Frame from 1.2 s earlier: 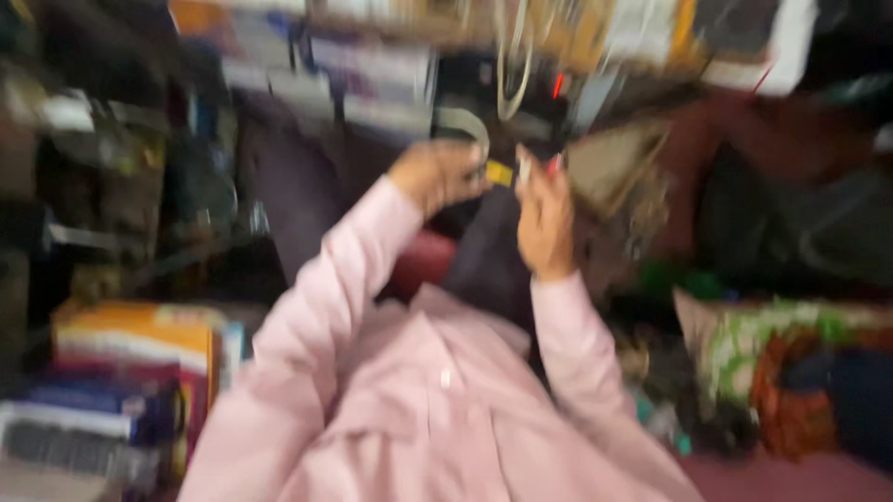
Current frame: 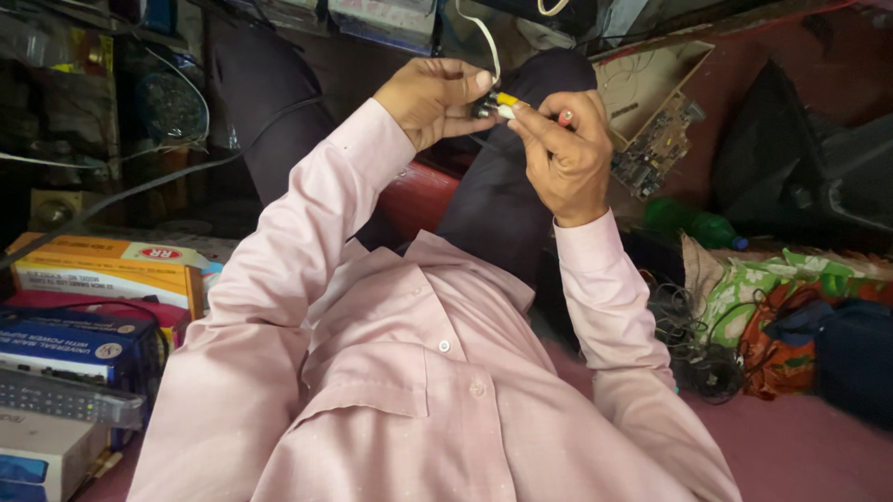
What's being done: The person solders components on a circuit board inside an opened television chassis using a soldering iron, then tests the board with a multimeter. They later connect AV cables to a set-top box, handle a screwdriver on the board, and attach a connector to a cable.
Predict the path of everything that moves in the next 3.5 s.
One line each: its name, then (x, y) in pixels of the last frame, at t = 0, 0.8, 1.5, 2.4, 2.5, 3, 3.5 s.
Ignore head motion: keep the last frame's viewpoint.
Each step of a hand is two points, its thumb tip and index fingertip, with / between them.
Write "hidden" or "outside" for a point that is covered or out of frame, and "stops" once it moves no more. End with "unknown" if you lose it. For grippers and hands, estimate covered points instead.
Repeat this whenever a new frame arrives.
black RCA socket block with white lead: (486, 105) (480, 106) (479, 104) (471, 132) (469, 122) (434, 35) hidden
AV cable with yellow, white and red plugs: (516, 109) (521, 105) (505, 108) (496, 134) (492, 128) (454, 43) hidden
left hand: (483, 74)/(488, 79) (480, 75)/(483, 84) (479, 75)/(480, 79) (471, 108)/(475, 111) (470, 99)/(473, 99) (452, 7)/outside (376, 81)/(367, 59)
right hand: (511, 120)/(514, 105) (543, 112)/(552, 99) (517, 124)/(517, 115) (501, 153)/(499, 145) (497, 148)/(494, 135) (472, 106)/(526, 44) (457, 104)/(468, 83)

